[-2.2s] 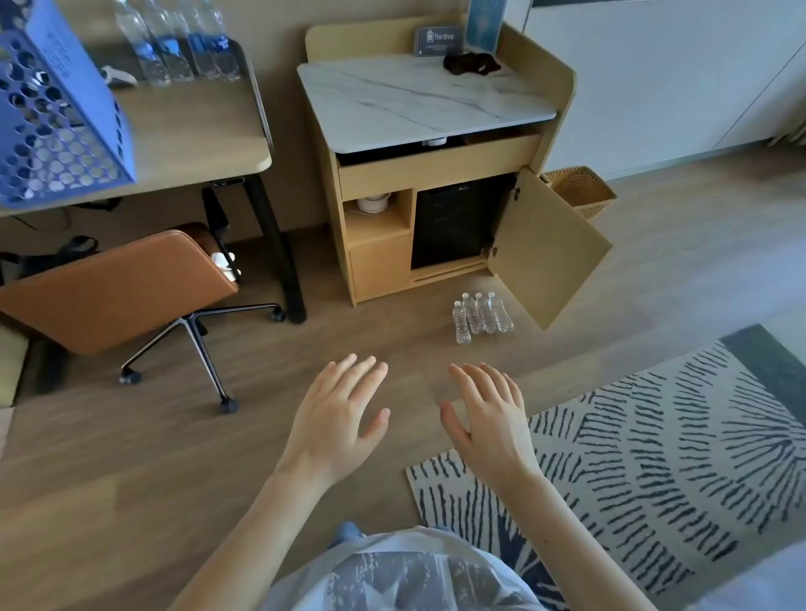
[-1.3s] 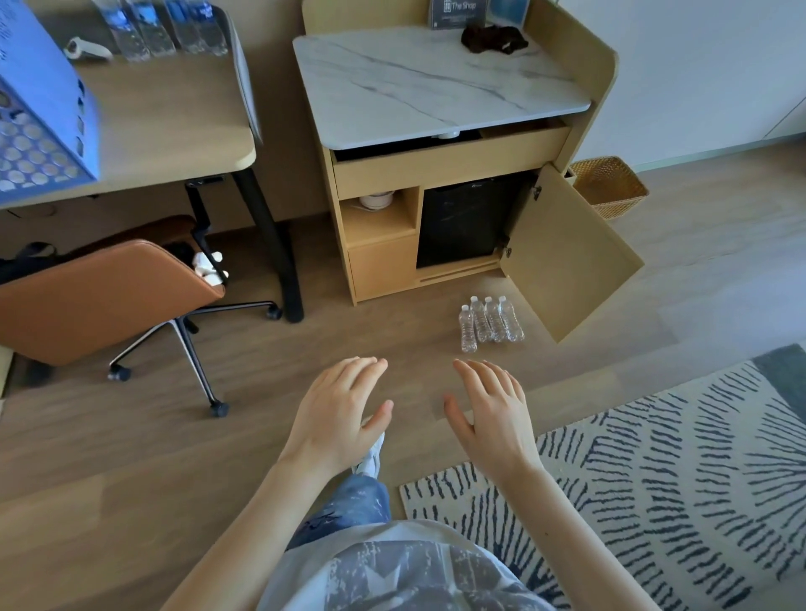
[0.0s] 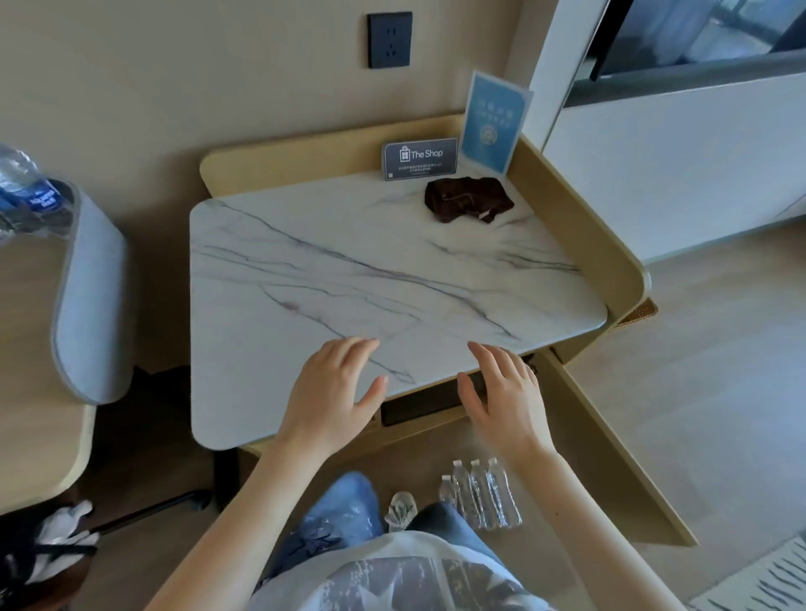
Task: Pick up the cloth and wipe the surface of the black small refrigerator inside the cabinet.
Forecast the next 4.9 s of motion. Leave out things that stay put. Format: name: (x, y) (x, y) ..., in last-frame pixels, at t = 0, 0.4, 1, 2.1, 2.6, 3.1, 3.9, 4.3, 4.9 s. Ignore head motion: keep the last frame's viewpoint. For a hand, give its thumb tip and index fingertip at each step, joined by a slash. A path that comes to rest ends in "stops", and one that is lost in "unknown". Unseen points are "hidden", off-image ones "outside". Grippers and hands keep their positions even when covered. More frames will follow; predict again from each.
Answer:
dark brown cloth: (467, 199) (467, 199) (467, 199) (461, 195) (458, 200) (464, 200) (396, 330) (349, 446) outside
left hand: (380, 376)/(372, 347) (400, 325)/(394, 308) (424, 218)/(422, 209) (440, 201)/(437, 199) (435, 210)/(431, 210) (427, 214)/(424, 215) (336, 321)/(341, 305) (292, 423)/(302, 388) (358, 600)/(362, 544)
right hand: (465, 374)/(473, 347) (464, 328)/(474, 311) (483, 219)/(494, 209) (472, 198)/(479, 178) (471, 209)/(481, 193) (470, 202)/(476, 187) (403, 316)/(416, 294) (362, 423)/(372, 399) outside/(480, 584)

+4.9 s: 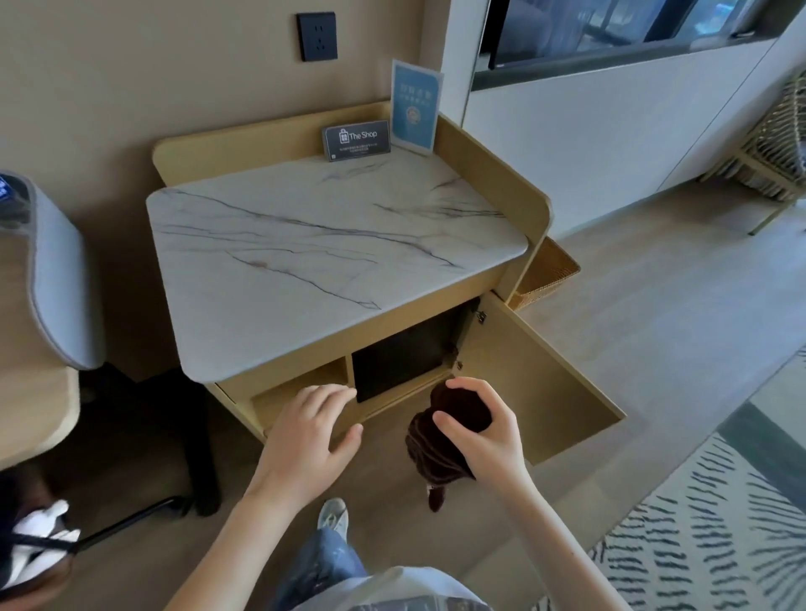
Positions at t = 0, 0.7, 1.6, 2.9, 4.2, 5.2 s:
dark brown cloth: (443, 437) (588, 597) (500, 425) (478, 361) (418, 350) (391, 355)
left hand: (357, 426)/(354, 399) (461, 563)/(442, 516) (432, 432)/(419, 406) (448, 375)/(434, 365) (394, 352)/(377, 330) (370, 358)/(371, 334)
right hand: (439, 414)/(447, 385) (558, 541)/(569, 510) (491, 418)/(496, 392) (470, 363)/(470, 347) (415, 345)/(419, 339) (386, 350)/(399, 340)

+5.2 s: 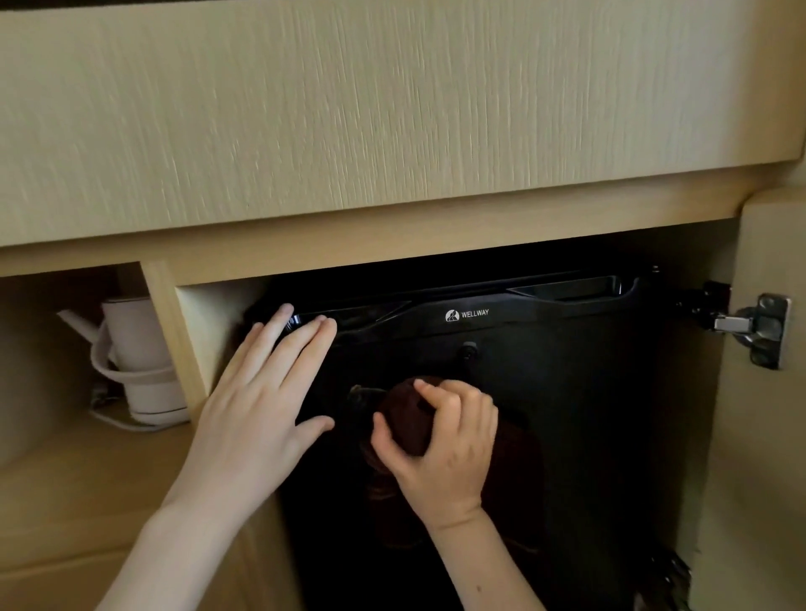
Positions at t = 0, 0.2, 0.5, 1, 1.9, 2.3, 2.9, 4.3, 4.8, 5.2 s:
dark brown cloth: (403, 447) (446, 413) (406, 437) (436, 407) (329, 451) (362, 405) (321, 429) (323, 446) (336, 451) (354, 442)
left hand: (330, 435)/(325, 321) (329, 432)/(324, 321) (327, 429)/(325, 322) (326, 423)/(327, 322) (287, 412)/(291, 322) (290, 416)/(294, 326) (277, 383)/(267, 314) (237, 403)/(240, 339) (267, 365)/(268, 305) (306, 382)/(301, 318)
right hand: (377, 406)/(424, 381) (451, 361)/(495, 356) (385, 390)/(427, 381) (455, 351)/(483, 368) (318, 414)/(344, 405) (365, 344)/(392, 353) (316, 380)/(342, 379) (327, 391)/(350, 388) (330, 408)/(347, 401) (351, 388)/(371, 380)

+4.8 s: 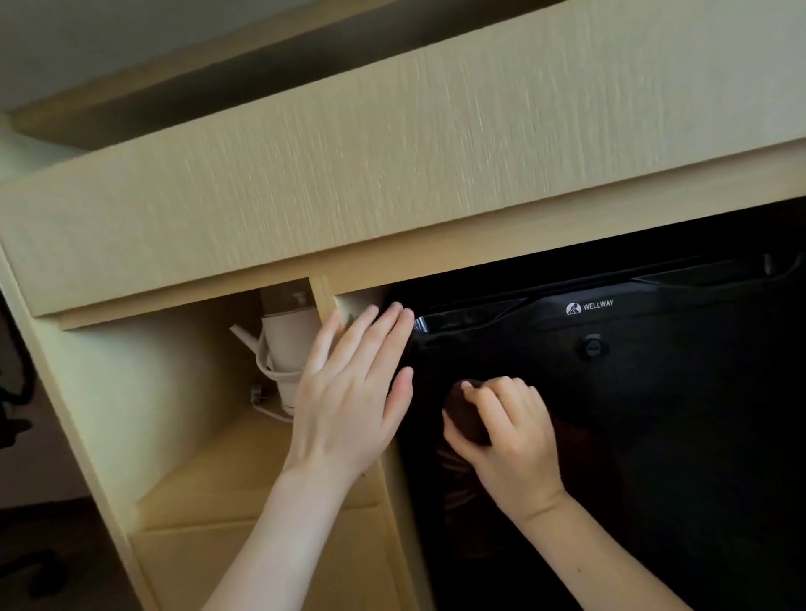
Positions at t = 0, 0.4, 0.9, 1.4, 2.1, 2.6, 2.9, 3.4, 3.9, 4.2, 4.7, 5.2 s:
dark brown cloth: (463, 441) (481, 432) (647, 411) (652, 408) (684, 395) (667, 414) (728, 439) (720, 442) (715, 404) (697, 376) (695, 394) (686, 407)
left hand: (403, 360)/(400, 307) (434, 376)/(425, 319) (478, 392)/(463, 314) (500, 381)/(484, 307) (523, 393)/(494, 306) (530, 397)/(496, 308) (528, 400)/(496, 306) (528, 402)/(495, 308) (524, 403)/(496, 306) (529, 400)/(496, 306) (531, 401)/(497, 307) (523, 403)/(497, 307)
right hand: (454, 401)/(470, 395) (474, 382)/(492, 375) (654, 350)/(674, 347) (659, 346)/(677, 342) (702, 324)/(730, 333) (667, 351)/(689, 355) (751, 368)/(786, 379) (747, 363)/(789, 387) (747, 316)/(776, 343) (734, 296)/(754, 323) (734, 347)/(783, 308) (666, 395)/(736, 341)

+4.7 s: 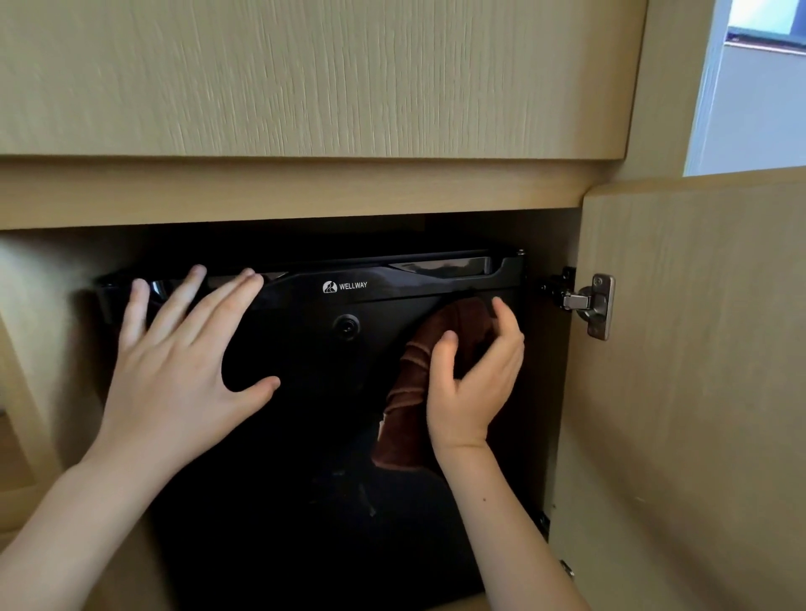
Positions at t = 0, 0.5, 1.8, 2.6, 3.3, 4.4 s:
dark brown cloth: (426, 372) (418, 383) (367, 425) (342, 401) (306, 493) (388, 468)
left hand: (276, 381)/(256, 279) (273, 383)/(255, 278) (268, 382)/(244, 284) (244, 420)/(232, 344) (245, 423)/(234, 345) (253, 434)/(242, 363)
right hand: (454, 331)/(490, 302) (406, 373)/(459, 327) (348, 410)/(390, 357) (341, 352)/(396, 314) (278, 484)/(283, 435) (367, 461)/(378, 406)

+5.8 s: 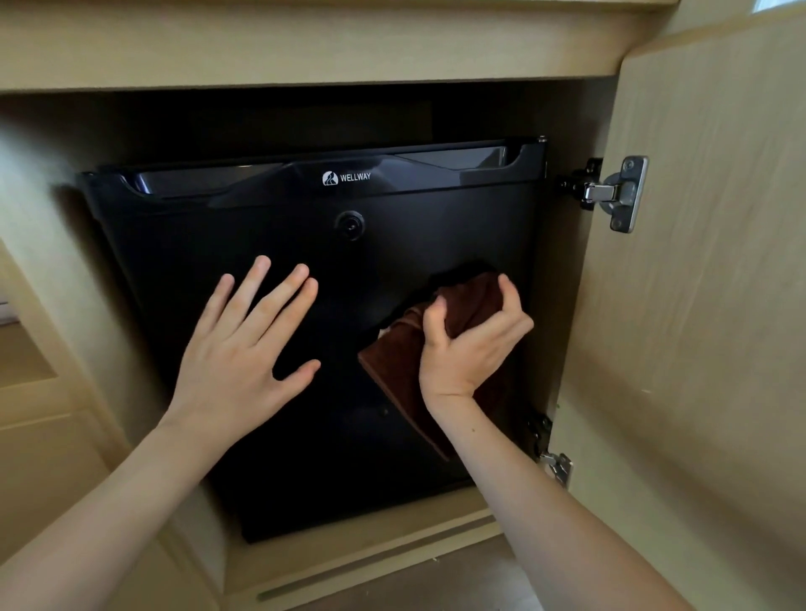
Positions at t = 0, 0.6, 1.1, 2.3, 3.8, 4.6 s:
dark brown cloth: (422, 346) (390, 324) (372, 354) (307, 354) (269, 455) (237, 451)
left hand: (310, 352)/(304, 278) (279, 370)/(284, 302) (279, 370)/(286, 299) (216, 332)/(227, 245) (224, 371)/(245, 290) (209, 361)/(236, 298)
right hand: (441, 294)/(497, 277) (393, 266)/(453, 236) (364, 313)/(403, 271) (284, 321)/(329, 285) (285, 400)/(335, 396) (210, 418)/(258, 408)

